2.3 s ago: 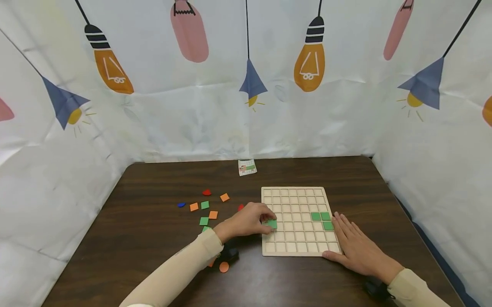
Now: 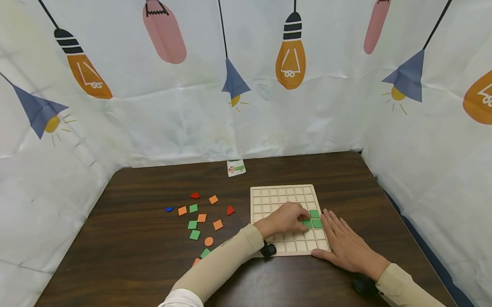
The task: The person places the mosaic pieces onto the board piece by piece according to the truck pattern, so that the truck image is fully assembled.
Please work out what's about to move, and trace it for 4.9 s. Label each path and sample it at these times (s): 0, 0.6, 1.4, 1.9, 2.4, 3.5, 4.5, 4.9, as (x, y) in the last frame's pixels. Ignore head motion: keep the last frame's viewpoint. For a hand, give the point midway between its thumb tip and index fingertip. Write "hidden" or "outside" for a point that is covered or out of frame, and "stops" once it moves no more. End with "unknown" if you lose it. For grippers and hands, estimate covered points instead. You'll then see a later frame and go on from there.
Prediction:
green square tile: (193, 208) (193, 208) (193, 208) (193, 208) hidden (192, 208) (198, 205) (210, 205)
left hand: (304, 226) (294, 223) (261, 214) (233, 209) (210, 205) (185, 209) (192, 208) (203, 207)

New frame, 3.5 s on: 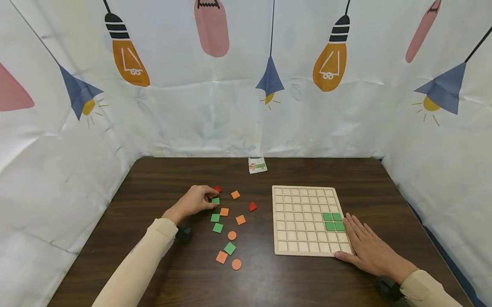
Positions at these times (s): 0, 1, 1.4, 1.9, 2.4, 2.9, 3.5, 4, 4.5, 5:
green square tile: (215, 201) (222, 199) (234, 200) (256, 203) (280, 206) (300, 208) (314, 213) (319, 215) stops
left hand: (209, 201) (216, 201) (228, 202) (250, 204) (276, 207) (296, 210) (311, 215) stops

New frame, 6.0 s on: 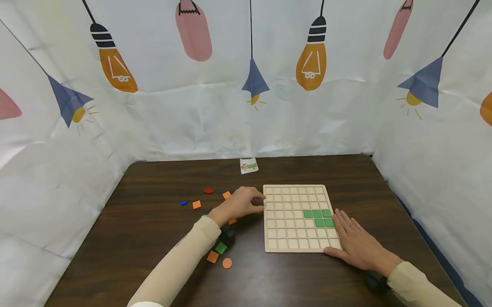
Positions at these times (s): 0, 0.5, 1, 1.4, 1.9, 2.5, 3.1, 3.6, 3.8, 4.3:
green square tile: (208, 219) (208, 219) (208, 219) (208, 219) (207, 218) (206, 215) (215, 212) (231, 209) (237, 209) (253, 212)
left hand: (258, 206) (234, 206) (214, 210) (202, 217) (198, 220) (198, 218) (208, 215) (224, 213) (231, 212) (247, 214)

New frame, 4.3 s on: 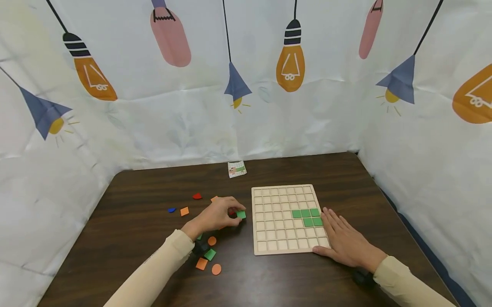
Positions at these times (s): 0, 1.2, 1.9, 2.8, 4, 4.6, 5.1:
green square tile: (241, 215) (279, 219) (294, 221) stops
left hand: (235, 218) (276, 222) (292, 224) (296, 224) (279, 218) (249, 214) (220, 218)

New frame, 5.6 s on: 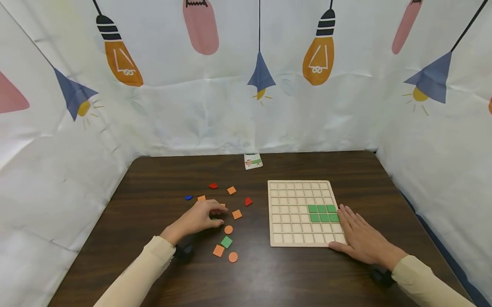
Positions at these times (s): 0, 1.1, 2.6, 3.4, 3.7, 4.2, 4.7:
green square tile: hidden (215, 223) (240, 211) (268, 206) (277, 206) (290, 206) (301, 208)
left hand: (217, 219) (207, 225) (234, 213) (263, 207) (272, 207) (286, 207) (297, 210)

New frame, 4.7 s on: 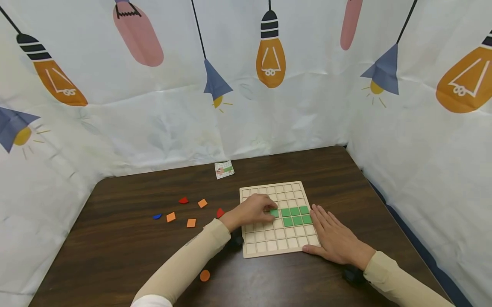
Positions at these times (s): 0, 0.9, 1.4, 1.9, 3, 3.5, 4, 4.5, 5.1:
left hand: (270, 216) (272, 216) (261, 213) (238, 214) (196, 244) (190, 261) stops

